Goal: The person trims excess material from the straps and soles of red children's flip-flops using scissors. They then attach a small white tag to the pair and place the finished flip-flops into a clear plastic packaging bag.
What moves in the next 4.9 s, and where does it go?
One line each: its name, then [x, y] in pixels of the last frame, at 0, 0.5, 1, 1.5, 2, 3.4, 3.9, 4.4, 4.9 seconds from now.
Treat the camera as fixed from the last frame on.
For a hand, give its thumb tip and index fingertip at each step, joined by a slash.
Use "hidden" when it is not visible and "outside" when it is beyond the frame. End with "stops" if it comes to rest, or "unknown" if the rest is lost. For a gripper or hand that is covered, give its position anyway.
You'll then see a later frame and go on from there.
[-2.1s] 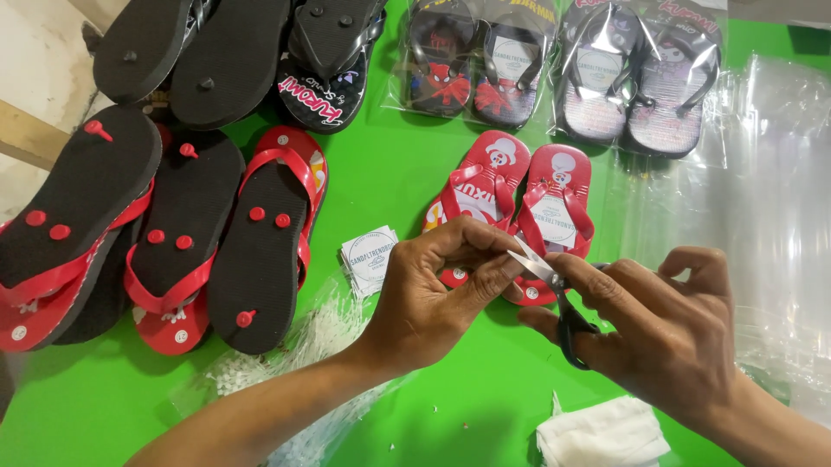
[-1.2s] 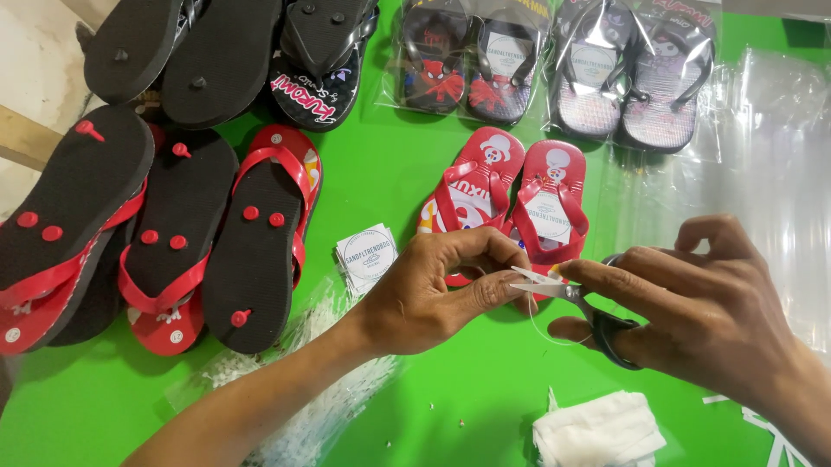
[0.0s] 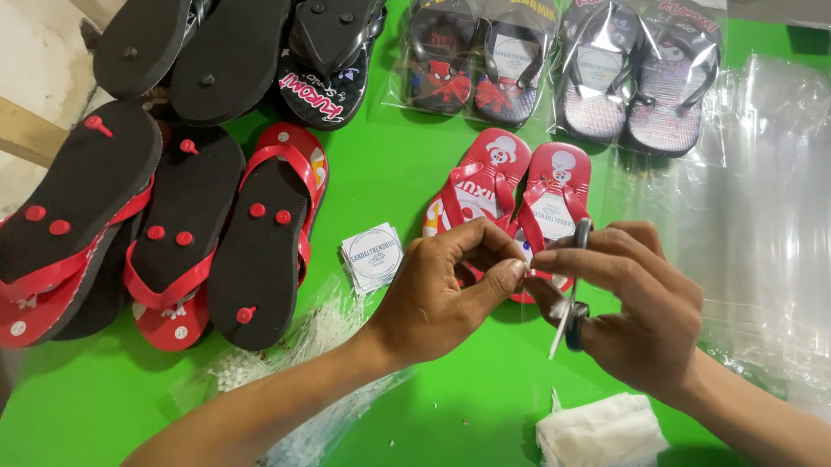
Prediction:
black-handled scissors: [573, 296] [574, 275] [591, 335] [588, 334] [629, 319] [581, 361] stops
thin white plastic tag fastener: [531, 271] [526, 268] [528, 282] [530, 299] [532, 317] [472, 284] [517, 270] [592, 204] hidden
left hand: [522, 264]/[522, 268] [520, 261]/[518, 259] [461, 437]/[456, 447] [463, 426]/[467, 442] [546, 307]/[537, 303] [500, 230]/[482, 215] [555, 187]/[531, 153] [600, 214]/[595, 156] [500, 198]/[506, 195]
right hand: [522, 289]/[548, 262] [531, 277]/[544, 236] [586, 369]/[577, 323] [585, 365]/[574, 316] [578, 338]/[594, 282] [602, 391]/[573, 331] [582, 322]/[566, 282] [605, 224]/[598, 206] [662, 188]/[656, 182]

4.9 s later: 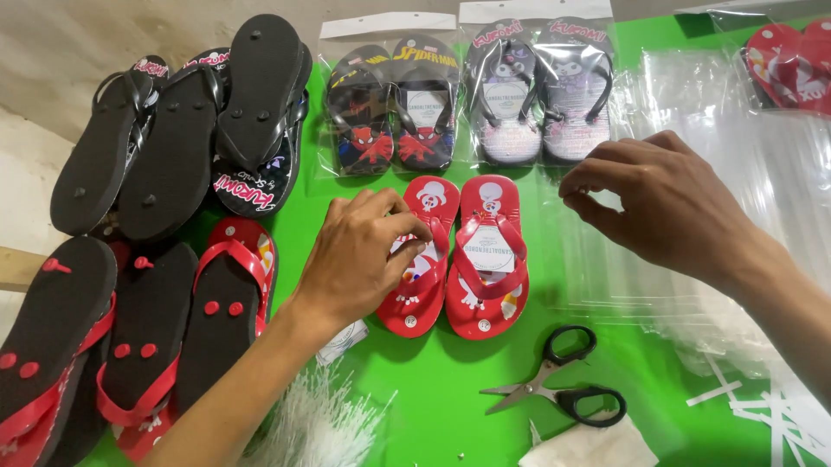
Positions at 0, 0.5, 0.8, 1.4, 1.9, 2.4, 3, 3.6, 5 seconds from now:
left hand: [422, 245]/[427, 241] [431, 267]/[432, 251] [434, 269]/[434, 256] [425, 265]/[434, 256] [426, 258]/[417, 254] [433, 237]/[433, 230] [448, 237]/[448, 233] [449, 240]/[445, 238] [444, 243]/[446, 244]
right hand: [569, 202]/[564, 197] [526, 223]/[526, 219] [533, 225]/[524, 223] [532, 232]/[527, 232] [506, 240]/[502, 236] [468, 228]/[457, 213] [456, 242]/[456, 224] [461, 237]/[461, 221] [463, 240]/[461, 236]

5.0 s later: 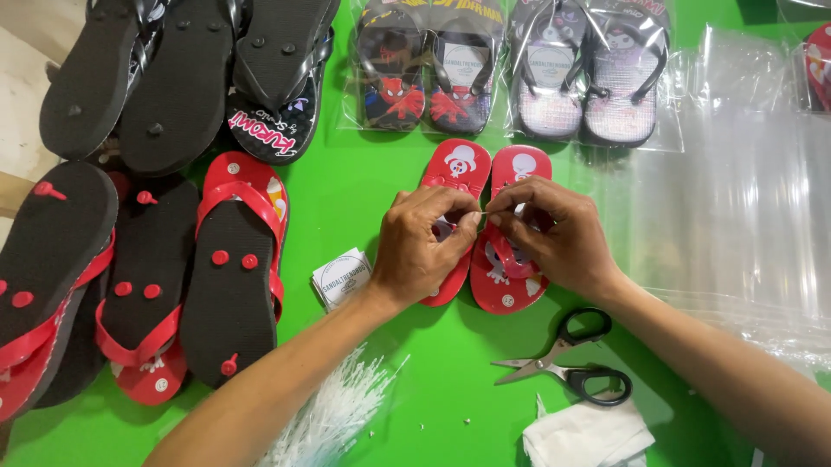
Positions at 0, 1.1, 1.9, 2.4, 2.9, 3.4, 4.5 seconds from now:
clear plastic bag with white header: hidden hidden [775, 225] [775, 225] [797, 214] [828, 212] outside
left hand: [478, 216]/[479, 216] [483, 214]/[482, 216] [509, 238]/[494, 206] [464, 251]/[452, 213] [466, 258]/[453, 219] [467, 258]/[454, 218] [674, 164]/outside
right hand: [495, 215]/[494, 211] [495, 212]/[494, 207] [683, 195]/[691, 150] outside outside outside [757, 20]/outside

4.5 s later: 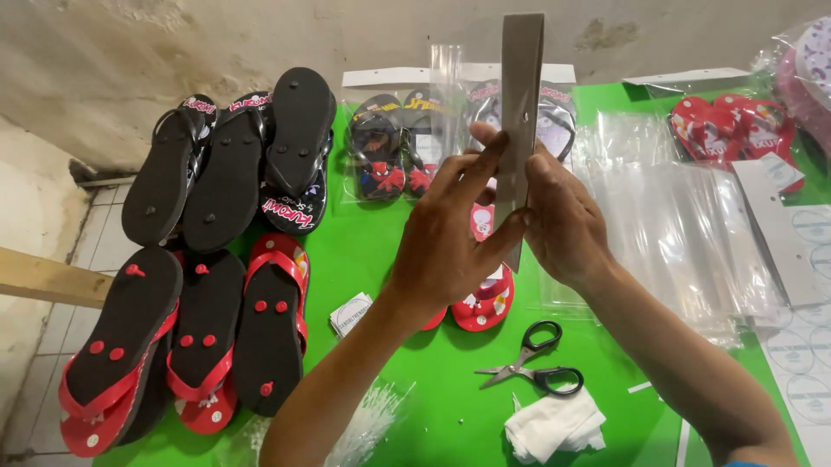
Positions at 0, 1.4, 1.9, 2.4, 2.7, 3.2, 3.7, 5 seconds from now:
red child's flip-flop with lettering: [432, 315] [432, 315] [432, 315] [432, 315] [432, 315] [423, 279] [460, 304] [447, 284]
red child's flip-flop with white label: [486, 275] [486, 275] [486, 275] [486, 275] [486, 275] [476, 258] [525, 269] [485, 240]
clear plastic bag with white header: [500, 136] [459, 141] [499, 175] [446, 156] [390, 149] [390, 149] [385, 150] [413, 178]
left hand: [525, 220]/[503, 134] [453, 184]/[459, 147] [584, 275]/[591, 275] [496, 209]/[511, 190] [426, 173]/[447, 148] [424, 165]/[444, 152] [421, 160]/[443, 150] [456, 235]/[465, 235]
right hand: [538, 157]/[488, 129] [498, 180]/[498, 196] [404, 160]/[430, 74] [424, 197]/[426, 142] [449, 238]/[443, 228] [441, 296]/[449, 281] [498, 352]/[492, 324] [466, 327]/[452, 267]

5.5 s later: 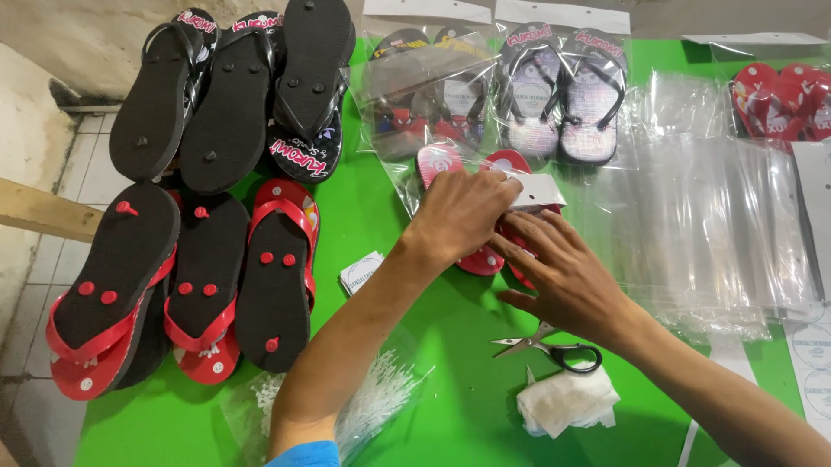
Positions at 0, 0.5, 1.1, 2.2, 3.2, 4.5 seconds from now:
red child's flip-flop with lettering: [457, 214] [453, 208] [459, 211] [458, 215] [449, 203] [426, 195]
red child's flip-flop with white label: [523, 218] [523, 197] [517, 182] [524, 192] [507, 160] [492, 160]
clear plastic bag with white header: [451, 136] [454, 132] [454, 135] [451, 135] [462, 149] [470, 171]
left hand: [484, 207]/[502, 201] [485, 210]/[512, 203] [500, 204]/[518, 203] [502, 173]/[510, 187] [506, 183]/[514, 198] [517, 197]/[524, 212]
right hand: [500, 290]/[488, 239] [534, 262]/[530, 240] [524, 262]/[523, 236] [547, 235]/[535, 226] [523, 243]/[532, 235] [509, 261]/[522, 253]

